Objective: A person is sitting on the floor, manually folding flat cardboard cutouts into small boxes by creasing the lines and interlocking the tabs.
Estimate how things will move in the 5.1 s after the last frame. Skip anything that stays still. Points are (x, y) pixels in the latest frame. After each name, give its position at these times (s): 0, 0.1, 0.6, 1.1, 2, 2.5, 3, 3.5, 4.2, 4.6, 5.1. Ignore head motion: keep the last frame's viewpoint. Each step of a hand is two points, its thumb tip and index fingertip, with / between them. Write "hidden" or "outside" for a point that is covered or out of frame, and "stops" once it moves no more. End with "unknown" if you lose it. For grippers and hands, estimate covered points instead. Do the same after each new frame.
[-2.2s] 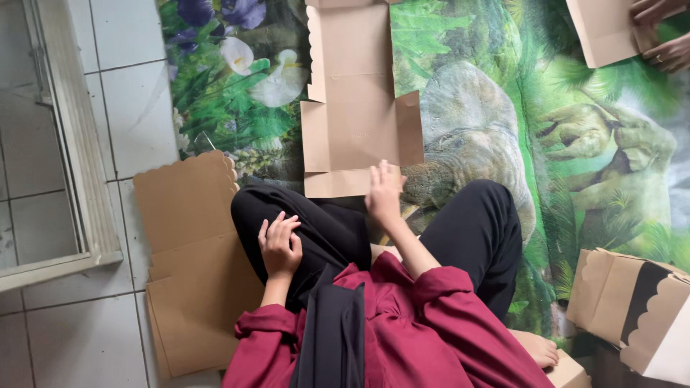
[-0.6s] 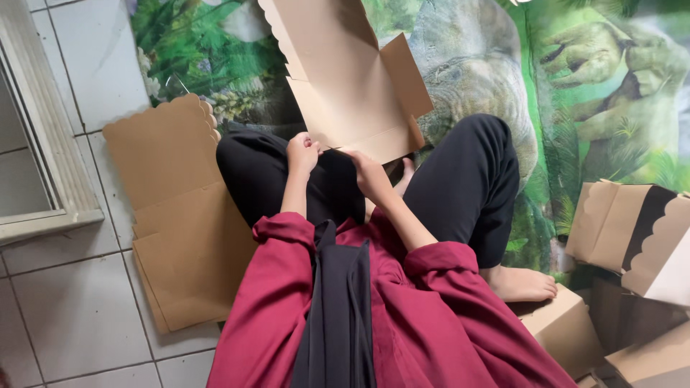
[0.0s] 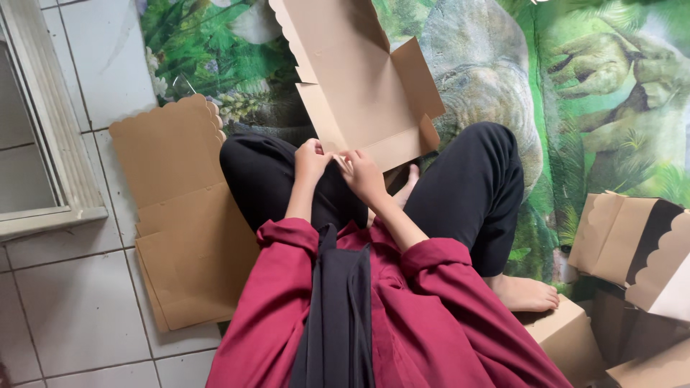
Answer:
left hand: (333, 155)/(323, 146) (331, 155)/(324, 149) (338, 159)/(332, 154) (338, 145)/(335, 149) (344, 139)/(338, 138) (346, 138)/(338, 136) (347, 138)/(334, 136) (345, 140)/(334, 138) (344, 141)/(336, 141) stops
right hand: (343, 170)/(341, 155) (347, 163)/(344, 157) (356, 135)/(360, 134) (335, 133)/(344, 117) (356, 138)/(355, 133) (355, 137)/(354, 133) (352, 138)/(351, 133) (348, 139)/(346, 134) (347, 135)/(345, 134) (345, 137)/(345, 133) (343, 141)/(343, 137)

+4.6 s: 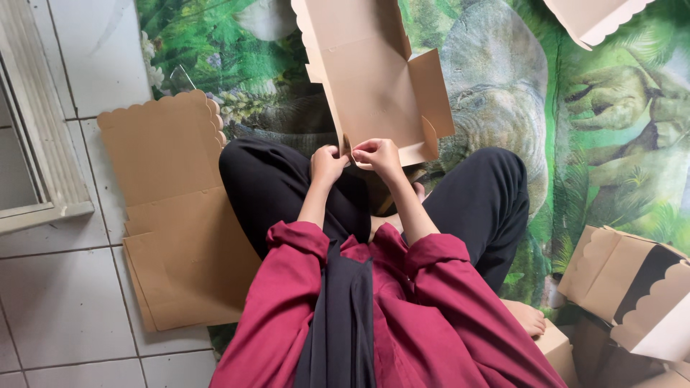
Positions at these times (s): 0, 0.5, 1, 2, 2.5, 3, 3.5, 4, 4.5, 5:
brown scalloped cardboard box cutout: (368, 72) (365, 72) (364, 76) (368, 74) (382, 82) (381, 90) (379, 88) (377, 92) (369, 92) (370, 97)
left hand: (350, 156)/(342, 158) (348, 156)/(344, 158) (350, 156)/(343, 159) (350, 157)/(325, 144) (397, 171)/(405, 157) (410, 181)/(415, 169) (405, 181)/(409, 172) (369, 168)/(339, 148) (363, 179)/(358, 174) (364, 173)/(356, 173)
right hand: (354, 153)/(355, 148) (351, 156)/(352, 151) (355, 153)/(360, 149) (363, 155)/(364, 150) (414, 180)/(414, 171) (424, 186)/(427, 186) (420, 189)/(420, 184) (403, 178)/(407, 177) (370, 174)/(373, 171) (364, 176)/(368, 173)

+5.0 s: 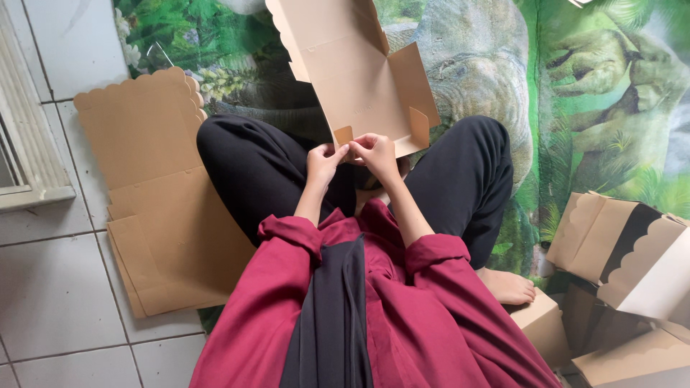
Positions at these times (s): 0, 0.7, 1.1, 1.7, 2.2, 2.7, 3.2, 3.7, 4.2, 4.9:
brown scalloped cardboard box cutout: (350, 65) (350, 67) (353, 68) (357, 67) (355, 67) (354, 69) (355, 68) (356, 67) (370, 68) (369, 65)
left hand: (349, 146)/(341, 147) (344, 149)/(340, 149) (345, 149)/(340, 149) (349, 151)/(346, 149) (351, 152)/(348, 148) (334, 142)/(326, 146) (327, 142)/(322, 141) (324, 152)/(320, 146) (331, 141)/(321, 132) (327, 138)/(324, 135)
right hand: (348, 144)/(352, 142) (349, 143)/(348, 142) (350, 152)/(350, 149) (356, 142)/(352, 142) (348, 151)/(350, 147) (343, 150)/(345, 148) (338, 146)/(337, 146) (324, 148)/(326, 143) (334, 137)/(333, 134) (329, 137)/(328, 134)

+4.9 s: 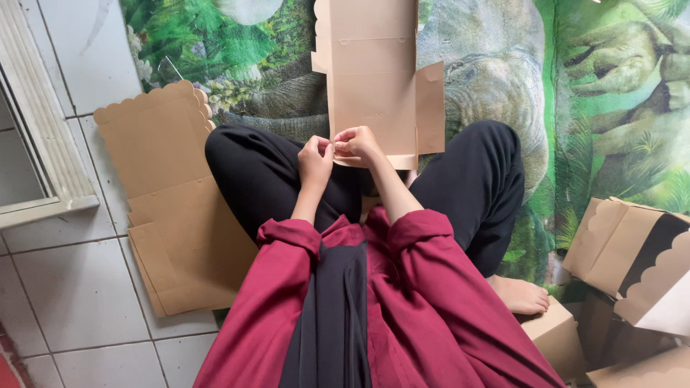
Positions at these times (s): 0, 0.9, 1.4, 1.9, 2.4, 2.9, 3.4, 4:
left hand: (331, 147)/(328, 145) (327, 146)/(325, 144) (322, 143)/(321, 145) (330, 137)/(313, 133) (389, 146)/(385, 148) (378, 148)/(375, 148) (381, 145)/(380, 139) (386, 146)/(386, 143)
right hand: (335, 145)/(334, 141) (431, 135)/(435, 121) (426, 131)/(451, 116) (408, 143)/(417, 128) (401, 148)/(409, 139) (398, 146)/(411, 135) (389, 149)/(390, 142) (391, 147)/(389, 143)

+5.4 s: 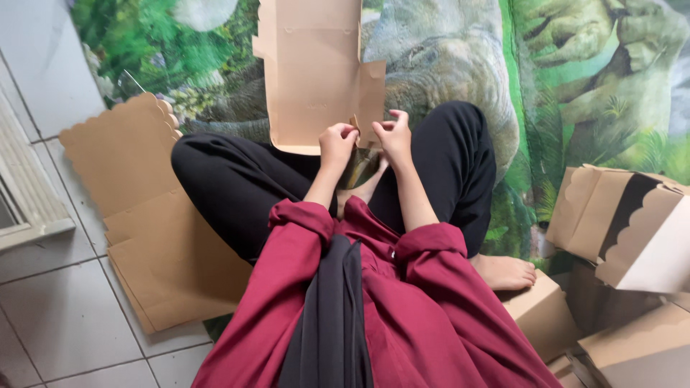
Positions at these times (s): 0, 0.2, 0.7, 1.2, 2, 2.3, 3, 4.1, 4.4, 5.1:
brown scalloped cardboard box cutout: (315, 60) (313, 62) (314, 61) (315, 61) (314, 63) (314, 63) (314, 62) (313, 54) (313, 47) (314, 46)
left hand: (356, 131)/(355, 127) (355, 132)/(354, 129) (353, 135)/(354, 133) (353, 139)/(354, 135) (349, 146)/(351, 139) (348, 148)/(349, 141) (347, 147)/(348, 140) (345, 144)/(343, 138) stops
right hand: (374, 123)/(392, 113) (374, 126)/(379, 119) (361, 138)/(373, 129) (352, 141)/(363, 133) stops

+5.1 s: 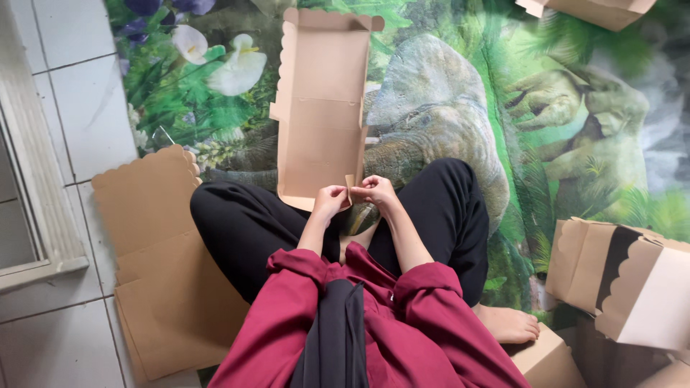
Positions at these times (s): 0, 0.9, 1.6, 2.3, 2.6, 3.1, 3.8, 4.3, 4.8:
left hand: (351, 190)/(349, 188) (370, 183)/(369, 183) (370, 179)/(370, 178) (370, 181)/(368, 182) (367, 181)/(367, 182) (351, 171)/(346, 168) (216, 212)/(206, 205) (212, 216)/(204, 207) (254, 168)/(242, 157)
right hand: (350, 189)/(361, 185) (370, 182)/(376, 185) (376, 183)/(381, 185) (374, 175)/(380, 179) (375, 174)/(381, 177) (375, 180)/(380, 184) (377, 177)/(383, 182) (396, 168)/(406, 166) (423, 204)/(446, 185)

